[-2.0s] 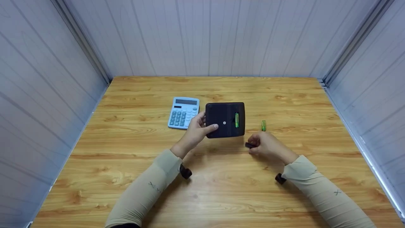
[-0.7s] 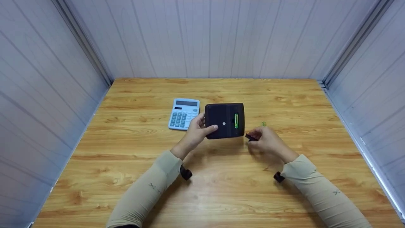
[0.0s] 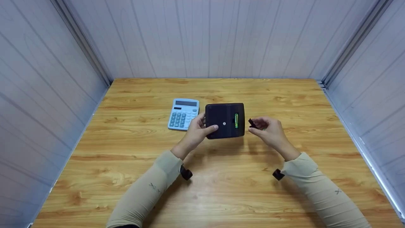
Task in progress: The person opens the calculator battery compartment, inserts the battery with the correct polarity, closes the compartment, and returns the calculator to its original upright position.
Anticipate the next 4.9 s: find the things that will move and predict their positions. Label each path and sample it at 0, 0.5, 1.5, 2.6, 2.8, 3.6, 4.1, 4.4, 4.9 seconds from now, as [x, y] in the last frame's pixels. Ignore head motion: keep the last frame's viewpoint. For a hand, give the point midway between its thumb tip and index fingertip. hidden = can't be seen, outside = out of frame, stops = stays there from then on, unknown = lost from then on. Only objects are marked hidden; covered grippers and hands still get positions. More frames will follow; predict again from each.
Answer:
black calculator: [225, 120] [226, 121] [227, 120] [227, 121] [227, 122] [228, 122] [227, 120] [226, 114] [230, 113]
black battery cover: [252, 124] [249, 120] [240, 118] [239, 119] [239, 119] [240, 120] hidden hidden hidden
right hand: [248, 124] [245, 121] [237, 118] [238, 119] [240, 116] [239, 116] [241, 115] [244, 114] [243, 112]

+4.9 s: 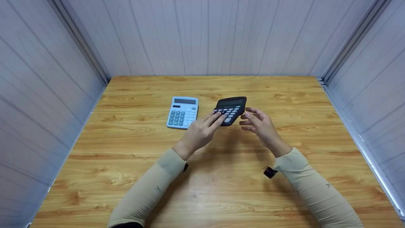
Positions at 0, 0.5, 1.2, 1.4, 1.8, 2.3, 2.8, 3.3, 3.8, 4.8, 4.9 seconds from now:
black calculator: [229, 111] [230, 113] [232, 112] [234, 110] [234, 107] [232, 107] [233, 104] [234, 114] [235, 124] stops
left hand: [220, 119] [224, 123] [222, 119] [222, 119] [220, 113] [219, 115] [221, 112] [221, 124] [222, 133] [213, 119] [210, 117]
right hand: [243, 110] [240, 109] [243, 107] [245, 105] [247, 101] [245, 102] [246, 101] [246, 112] [247, 123] [241, 113] [238, 111]

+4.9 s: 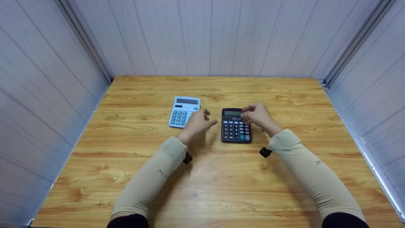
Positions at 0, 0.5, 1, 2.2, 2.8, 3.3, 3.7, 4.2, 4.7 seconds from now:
light blue calculator: [185, 112] [185, 112] [185, 112] [185, 113] [185, 115] [188, 110] [193, 106] [202, 104] [209, 105]
left hand: [211, 117] [197, 111] [184, 107] [170, 110] [170, 115] [172, 109] [178, 105] [187, 103] [192, 104]
right hand: [240, 112] [222, 107] [208, 110] [196, 119] [195, 123] [198, 118] [204, 115] [212, 113] [219, 114]

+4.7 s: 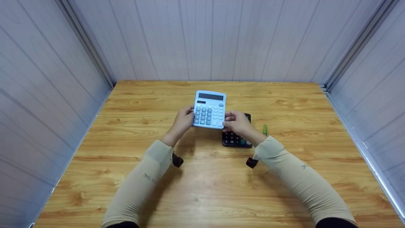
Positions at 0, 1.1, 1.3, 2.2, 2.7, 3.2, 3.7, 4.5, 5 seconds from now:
light blue calculator: [209, 110] [219, 113] [222, 116] [228, 134] [228, 137] [229, 138] [234, 135] stops
left hand: [193, 108] [203, 112] [204, 112] [213, 124] [214, 127] [215, 127] [214, 121] [222, 135] [224, 138]
right hand: [220, 118] [231, 123] [235, 119] [241, 121] [240, 129] [241, 129] [246, 125] stops

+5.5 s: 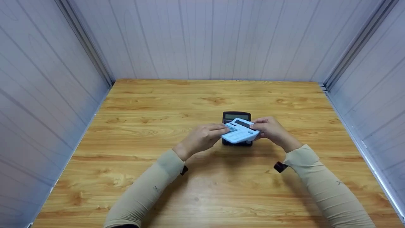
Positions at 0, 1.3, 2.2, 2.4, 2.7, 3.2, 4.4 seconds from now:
light blue calculator: [240, 131] [233, 119] [230, 124] stops
left hand: [225, 132] [220, 122] stops
right hand: [247, 125] [249, 113] [245, 117] [246, 115] [244, 115] [241, 116] [242, 119]

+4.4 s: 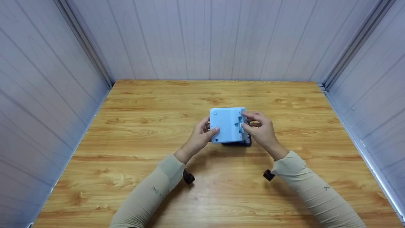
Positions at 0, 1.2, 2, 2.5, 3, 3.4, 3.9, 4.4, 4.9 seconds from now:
light blue calculator: [228, 125] [226, 124] [219, 123] stops
light blue battery cover: [244, 122] [244, 124] [254, 129] [256, 137] [260, 145] stops
left hand: [217, 120] [214, 119] [207, 118] stops
right hand: [240, 118] [241, 119] [250, 127] [254, 137] [256, 144] [256, 145] [259, 137] [263, 128] [262, 128]

